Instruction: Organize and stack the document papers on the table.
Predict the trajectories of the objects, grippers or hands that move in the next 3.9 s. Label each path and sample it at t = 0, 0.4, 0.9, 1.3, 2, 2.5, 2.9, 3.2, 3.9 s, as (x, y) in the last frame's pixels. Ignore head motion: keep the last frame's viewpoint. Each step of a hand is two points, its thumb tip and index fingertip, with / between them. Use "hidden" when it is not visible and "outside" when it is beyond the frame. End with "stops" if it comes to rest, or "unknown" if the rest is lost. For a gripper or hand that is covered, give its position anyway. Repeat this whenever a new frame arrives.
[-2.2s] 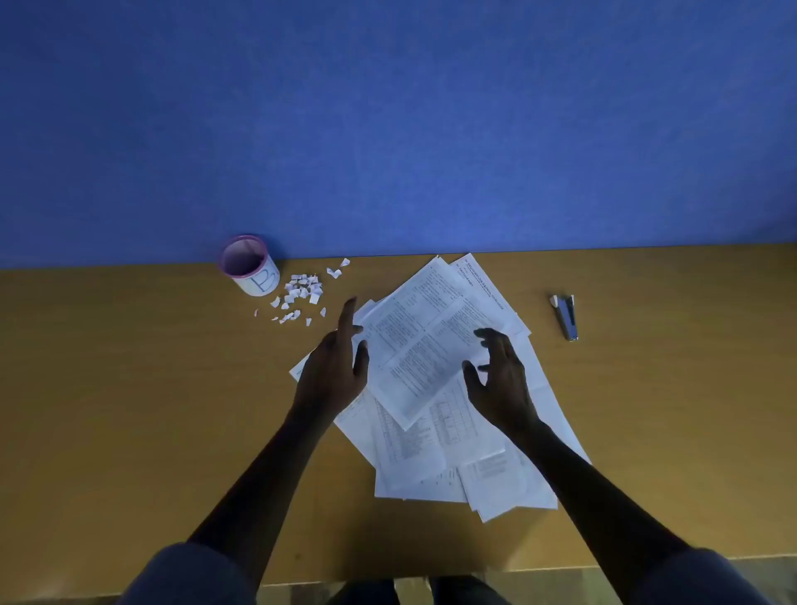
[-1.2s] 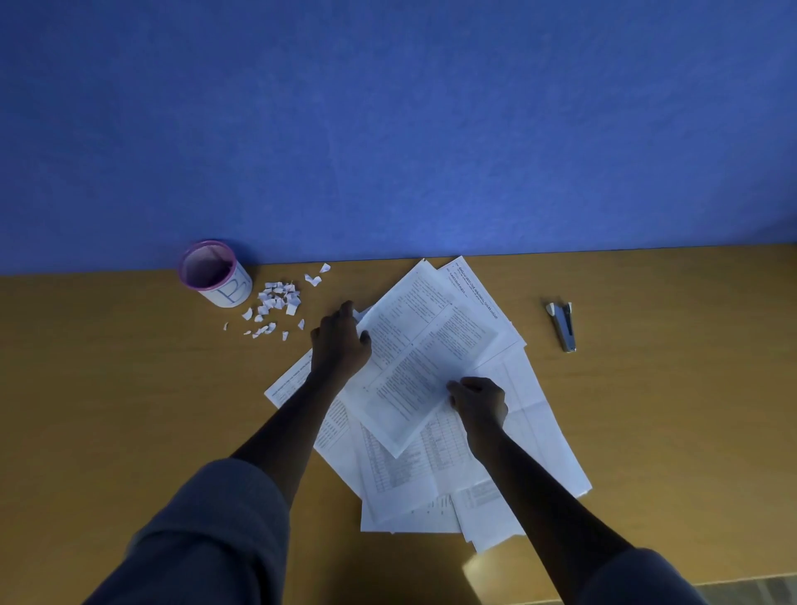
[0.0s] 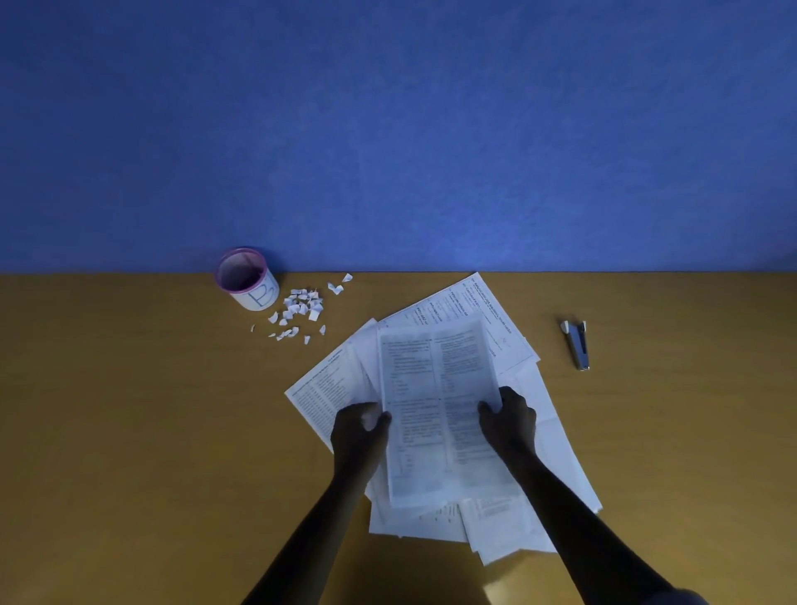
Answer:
stack of printed papers: (441, 409) (440, 415) (447, 408) (450, 383) (450, 406) (463, 404) (458, 426) (451, 433) (399, 428)
left hand: (389, 412)/(384, 411) (398, 412)/(374, 406) (394, 386)/(392, 395) (394, 392)/(389, 404) (399, 415)/(392, 413) (400, 457)/(403, 446) (397, 431)/(397, 429) (416, 452)/(408, 429) (373, 453)/(365, 420)
right hand: (483, 404)/(489, 401) (479, 418)/(497, 407) (488, 401)/(495, 400) (497, 383)/(497, 389) (493, 411)/(493, 412) (508, 412)/(504, 414) (506, 419)/(508, 413) (486, 438)/(488, 414) (454, 434)/(495, 410)

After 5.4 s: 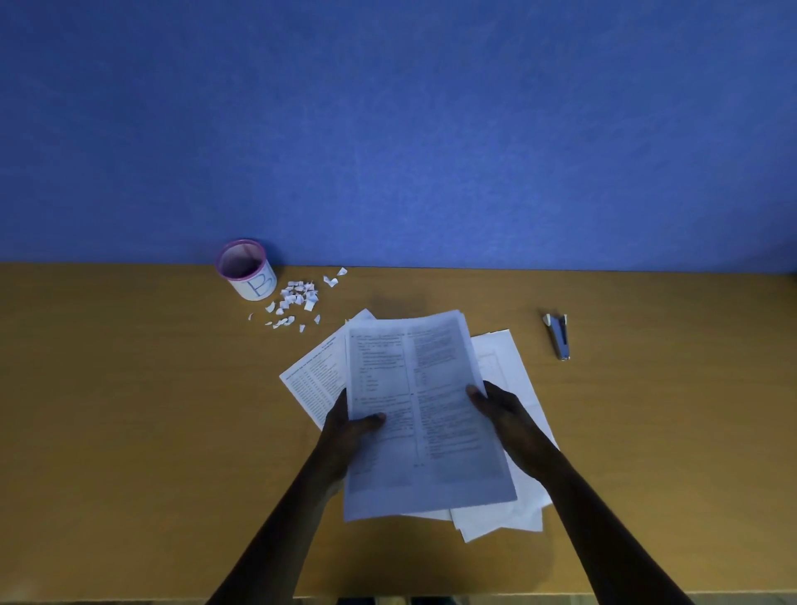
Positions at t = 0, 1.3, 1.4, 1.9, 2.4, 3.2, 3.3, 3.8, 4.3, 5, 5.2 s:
stack of printed papers: (418, 412) (435, 405) (434, 402) (434, 396) (432, 362) (426, 343) (418, 350) (382, 380) (392, 390) (410, 382) (411, 379)
left hand: (390, 415)/(381, 386) (389, 400)/(382, 368) (388, 394)/(381, 367) (401, 399)/(396, 375) (396, 376)/(395, 355) (391, 358)/(387, 336) (380, 357)/(376, 333) (343, 381)/(341, 356) (352, 389)/(350, 362) (366, 370)/(360, 349) (357, 361)/(361, 348)
right hand: (467, 389)/(453, 391) (518, 375)/(515, 363) (514, 376)/(509, 360) (488, 390)/(473, 369) (482, 376)/(480, 349) (484, 344)/(484, 334) (492, 325)/(479, 340) (464, 435)/(472, 382) (462, 412)/(472, 404) (491, 354)/(483, 331) (479, 360)/(470, 334)

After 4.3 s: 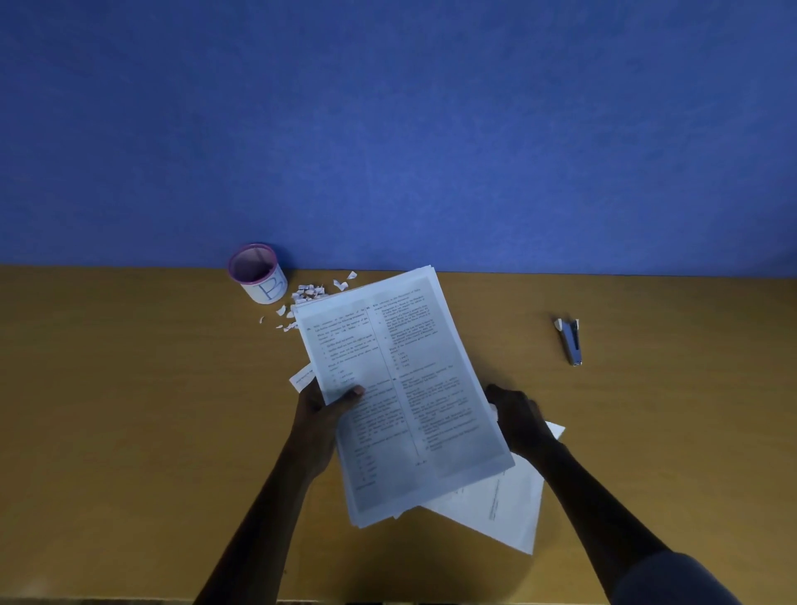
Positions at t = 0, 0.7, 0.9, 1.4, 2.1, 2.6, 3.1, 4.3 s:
stack of printed papers: (401, 394) (419, 386) (420, 384) (425, 393) (437, 375) (439, 383) (437, 390) (434, 398)
left hand: (360, 393)/(359, 366) (375, 374)/(369, 353) (366, 366)/(370, 352) (377, 368)/(358, 340) (366, 408)/(317, 423) (365, 413)/(329, 413) (370, 412)/(333, 410) (385, 396)/(385, 390)
right hand: (471, 417)/(481, 409) (501, 359)/(493, 336) (489, 365)/(479, 339) (480, 370)/(466, 364) (481, 382)/(476, 354) (481, 387)/(477, 361) (478, 396)/(475, 368) (481, 403)/(474, 376)

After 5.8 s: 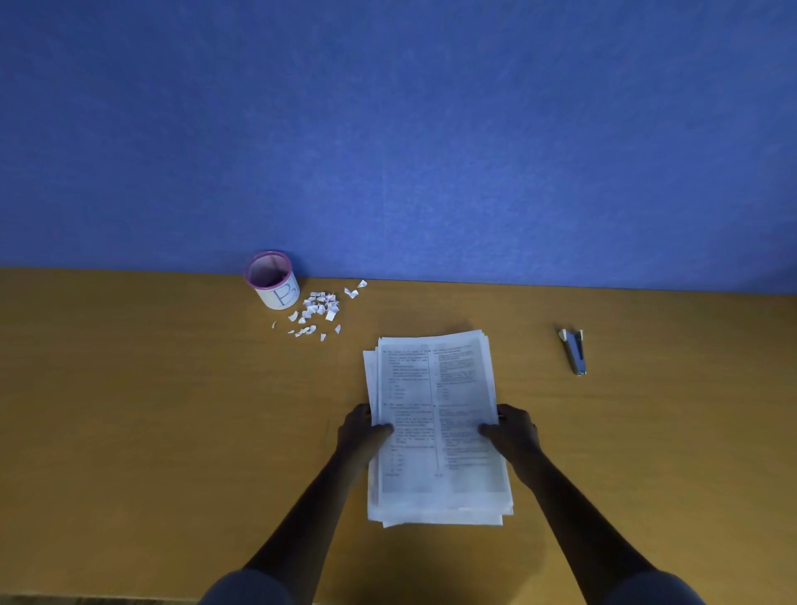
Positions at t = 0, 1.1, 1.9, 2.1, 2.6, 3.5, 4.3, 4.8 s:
stack of printed papers: (437, 427) (439, 359) (443, 355) (445, 359) (446, 353) (453, 348) (455, 323) (456, 332)
left hand: (393, 428)/(381, 411) (391, 367)/(384, 342) (399, 359)/(401, 340) (401, 363)/(400, 340) (404, 297)/(403, 310) (401, 353)/(407, 339) (358, 294)/(369, 290) (343, 288)/(347, 282)
right hand: (478, 431)/(480, 416) (486, 386)/(484, 360) (487, 365)/(486, 339) (485, 365)/(489, 339) (488, 340)/(497, 322) (491, 360)/(489, 335) (519, 321)/(514, 300) (521, 323)/(505, 301)

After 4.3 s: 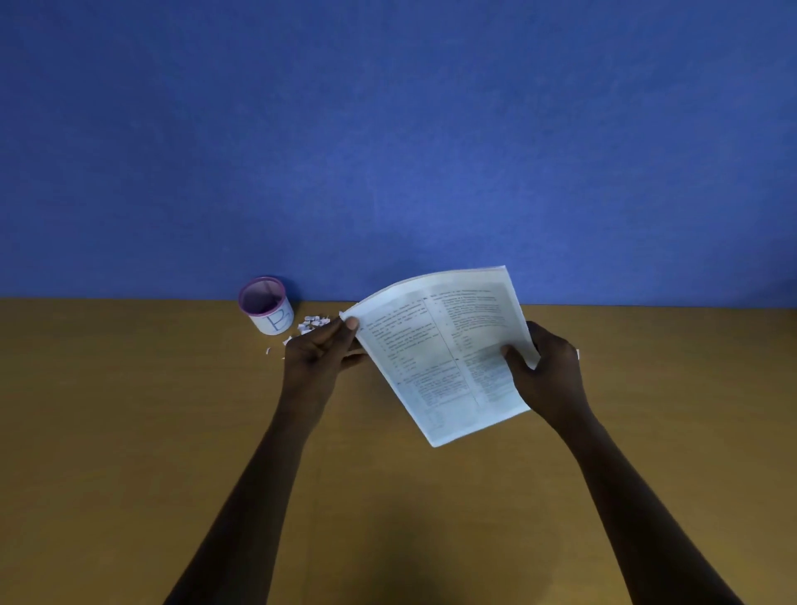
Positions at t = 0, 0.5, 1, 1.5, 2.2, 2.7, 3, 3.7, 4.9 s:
stack of printed papers: (448, 351) (450, 359) (455, 379) (445, 376) (446, 366) (445, 364) (445, 349) (445, 365) (438, 350)
left hand: (350, 324)/(361, 319) (335, 319)/(339, 311) (394, 360)/(398, 356) (379, 375)/(380, 365) (376, 372)/(378, 358) (376, 369)/(375, 355) (382, 365)/(377, 350) (380, 373)/(376, 360) (372, 345)/(374, 334)
right hand: (513, 347)/(507, 325) (515, 349)/(498, 327) (487, 369)/(469, 354) (513, 385)/(512, 372) (509, 369)/(513, 352) (506, 369)/(509, 350) (498, 364)/(508, 344) (497, 375)/(504, 355) (489, 327)/(485, 314)

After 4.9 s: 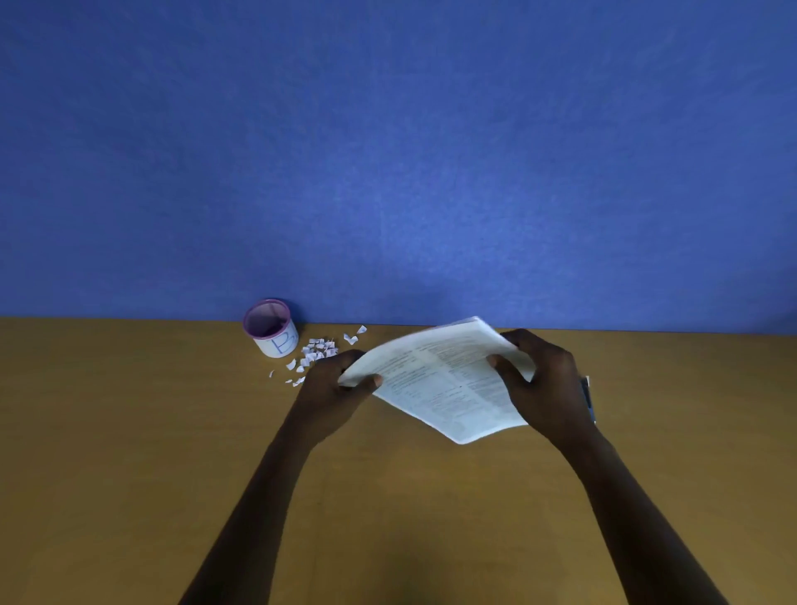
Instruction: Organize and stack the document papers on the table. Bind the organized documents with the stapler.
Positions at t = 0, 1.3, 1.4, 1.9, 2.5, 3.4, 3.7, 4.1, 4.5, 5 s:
stack of printed papers: (446, 379) (456, 383) (455, 382) (456, 373) (459, 395) (464, 384) (458, 381) (456, 369) (453, 363) (452, 363)
left hand: (377, 372)/(380, 362) (389, 378)/(394, 369) (388, 374)/(394, 371) (390, 286)/(406, 282) (386, 278)/(411, 288) (401, 322)/(419, 320) (404, 322)/(421, 316) (401, 318)/(415, 321) (397, 322)/(412, 317) (393, 326)/(409, 319)
right hand: (498, 357)/(494, 343) (495, 392)/(499, 373) (497, 390)/(500, 373) (508, 377)/(506, 359) (513, 384)/(508, 363) (513, 397)/(512, 373) (518, 391)/(516, 370) (541, 373)/(557, 369) (555, 386)/(583, 376) (561, 385)/(569, 383)

